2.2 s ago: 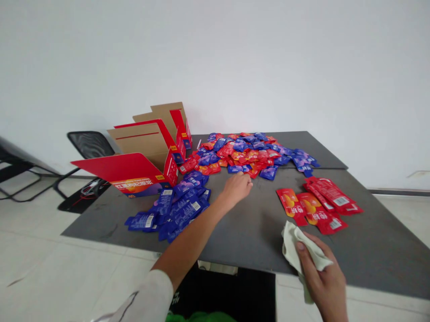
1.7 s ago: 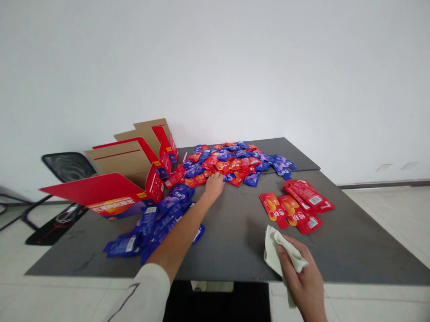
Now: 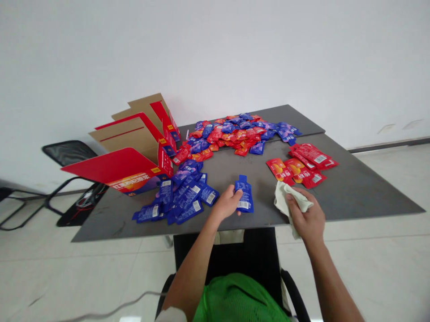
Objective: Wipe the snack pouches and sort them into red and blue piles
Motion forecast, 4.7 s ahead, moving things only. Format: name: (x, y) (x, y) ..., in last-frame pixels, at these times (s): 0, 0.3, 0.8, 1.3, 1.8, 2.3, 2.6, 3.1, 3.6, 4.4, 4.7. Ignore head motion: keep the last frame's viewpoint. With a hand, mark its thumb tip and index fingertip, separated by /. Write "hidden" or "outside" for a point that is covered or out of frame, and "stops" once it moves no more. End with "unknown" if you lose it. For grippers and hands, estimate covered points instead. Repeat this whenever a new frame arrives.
white wiping cloth: (290, 200) (290, 199) (283, 196) (234, 190) (233, 209) (233, 182) (238, 193) (235, 210) (237, 193) (268, 181) (283, 204)
blue snack pouch: (244, 195) (239, 200) (240, 200) (243, 206) (240, 194) (243, 206) (243, 208) (240, 194) (241, 210) (240, 201) (241, 203)
left hand: (242, 191)/(243, 194) (235, 198)/(228, 185) (246, 231)/(249, 219) (246, 228)/(247, 220) (246, 228)/(247, 224) (246, 227)/(247, 221) (245, 228)/(247, 221) (245, 229)/(247, 227) (245, 229)/(246, 225) (239, 196)/(239, 193) (242, 191)/(231, 182)
right hand: (289, 197)/(292, 190) (288, 196)/(293, 190) (280, 190)/(286, 185) (236, 192)/(228, 185) (238, 212)/(228, 203) (237, 185)/(229, 172) (239, 196)/(232, 186) (240, 212)/(229, 203) (239, 196)/(230, 183) (266, 180)/(268, 169) (281, 201)/(285, 192)

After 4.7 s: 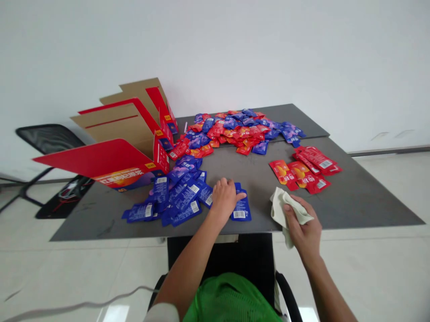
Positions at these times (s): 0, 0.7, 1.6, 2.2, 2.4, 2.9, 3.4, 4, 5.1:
white wiping cloth: (287, 209) (285, 206) (242, 218) (241, 217) (251, 187) (248, 195) (244, 215) (243, 217) (295, 207)
blue snack pouch: (241, 204) (246, 192) (252, 197) (252, 198) (251, 207) (249, 213) (253, 198) stops
left hand: (243, 193)/(232, 182) (247, 193)/(254, 193) (246, 239)/(251, 233) (247, 237)/(253, 233) (244, 236)/(253, 232) (244, 236)/(253, 232) (245, 237)/(253, 233) (245, 236)/(252, 235) (262, 217)/(248, 199)
right hand: (285, 207)/(289, 197) (284, 205)/(286, 195) (247, 220)/(238, 209) (249, 219)/(237, 207) (254, 191)/(248, 180) (251, 200)/(244, 188) (251, 220)/(238, 208) (253, 221)/(240, 208) (292, 204)/(300, 196)

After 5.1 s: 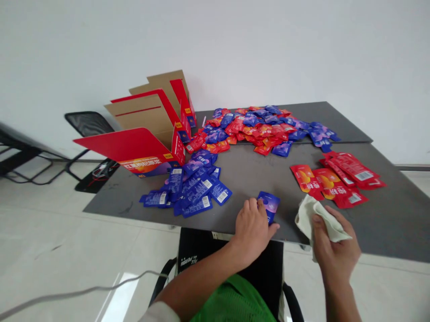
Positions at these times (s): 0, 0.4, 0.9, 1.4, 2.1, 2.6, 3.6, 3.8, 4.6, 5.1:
white wiping cloth: (317, 220) (316, 219) (316, 220) (316, 218) (315, 218) (312, 220) (311, 219) (312, 217) (311, 215) (242, 216)
blue snack pouch: (268, 205) (261, 192) (202, 160) (202, 158) (198, 164) stops
red snack pouch: (263, 149) (263, 149) (263, 149) (263, 149) (263, 149) (263, 149) (269, 158) (266, 179) (248, 204) (249, 194)
left hand: (276, 224)/(262, 202) (258, 202)/(258, 210) (201, 158)/(197, 170) (197, 159)/(197, 162) (214, 161)/(217, 164) (273, 163)/(268, 159) (264, 163)/(261, 165) (257, 182)/(258, 187) (250, 239)/(252, 224) (245, 239)/(252, 232)
right hand: (315, 217)/(326, 209) (315, 217)/(322, 207) (312, 216)/(318, 208) (312, 217)/(318, 207) (311, 217)/(317, 208) (311, 219)/(314, 208) (313, 218)/(316, 209) (312, 216)/(316, 208) (310, 214)/(316, 206) (250, 217)/(237, 206)

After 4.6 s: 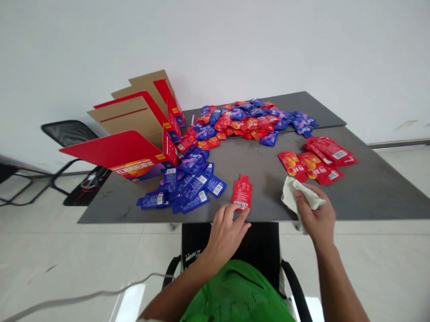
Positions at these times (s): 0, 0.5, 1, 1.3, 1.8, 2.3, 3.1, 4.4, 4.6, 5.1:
white wiping cloth: (298, 195) (237, 205) (243, 188) (240, 185) (239, 205) (247, 173) (245, 171) (294, 200) stops
red snack pouch: (242, 193) (242, 184) (239, 203) (241, 201) (241, 185) (240, 196) (241, 196) (242, 197) (241, 191) (254, 193)
left hand: (247, 224)/(248, 210) (243, 225)/(248, 218) (243, 222)/(249, 217) (243, 222)/(249, 216) (243, 223)/(247, 223) (243, 222)/(250, 217) (243, 222)/(249, 217) (249, 185)/(243, 176) (251, 182)/(248, 178) (254, 230)/(259, 215)
right hand: (297, 193)/(302, 186) (245, 205)/(232, 196) (247, 190)/(239, 177) (244, 189)/(236, 179) (247, 209)/(233, 200) (249, 177)/(243, 163) (248, 174)/(242, 160) (294, 199)/(298, 191) (293, 199)/(297, 190) (292, 197)/(295, 189)

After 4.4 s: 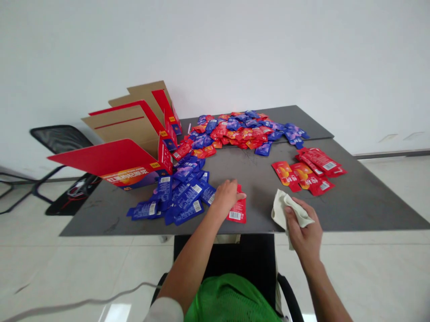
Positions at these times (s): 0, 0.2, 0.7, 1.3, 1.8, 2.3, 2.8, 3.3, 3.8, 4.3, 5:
white wiping cloth: (288, 211) (288, 211) (286, 210) (245, 197) (240, 218) (247, 175) (245, 198) (281, 187) (294, 198) stops
red snack pouch: (237, 207) (236, 200) (248, 203) (246, 214) (247, 197) (246, 204) (246, 214) (246, 200) (249, 195) (243, 200) (187, 181)
left hand: (244, 195)/(238, 185) (246, 191)/(242, 188) (249, 242)/(254, 226) (246, 239)/(252, 230) (248, 238)/(251, 235) (246, 238)/(252, 231) (246, 238)/(252, 231) (258, 230)/(255, 214) (267, 217)/(248, 200) (246, 198)/(248, 202) (179, 181)/(184, 190)
right hand: (288, 210)/(292, 201) (287, 210)/(290, 200) (286, 208)/(289, 199) (249, 203)/(240, 192) (248, 221)/(236, 210) (249, 177)/(244, 165) (249, 204)/(240, 191) (279, 187)/(284, 176) (292, 194)/(295, 187) (293, 194)/(295, 187) (290, 193)/(291, 188)

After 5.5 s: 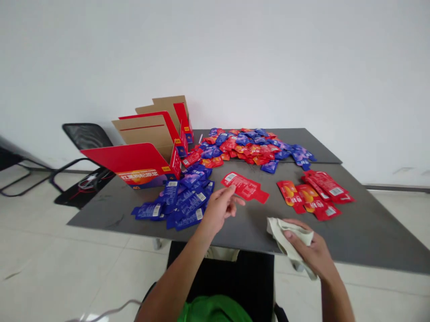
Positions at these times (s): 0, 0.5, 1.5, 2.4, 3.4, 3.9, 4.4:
white wiping cloth: (289, 238) (294, 255) (296, 254) (299, 256) (298, 251) (297, 249) (295, 244)
red snack pouch: (245, 188) (308, 185) (292, 182) stops
blue snack pouch: (270, 166) (270, 166) (270, 166) (276, 163) (250, 214) (245, 212) (244, 209)
left hand: (238, 185)/(235, 196) (305, 185)/(308, 193) (278, 174)/(271, 171) (282, 174)/(278, 168) (250, 219)/(246, 203) (251, 242)/(251, 224) (267, 251)/(265, 229)
right hand: (284, 231)/(283, 223) (288, 249)/(279, 238) (292, 248)/(283, 238) (297, 246)/(287, 236) (293, 244)/(286, 234) (293, 241)/(287, 231) (291, 236)/(289, 227)

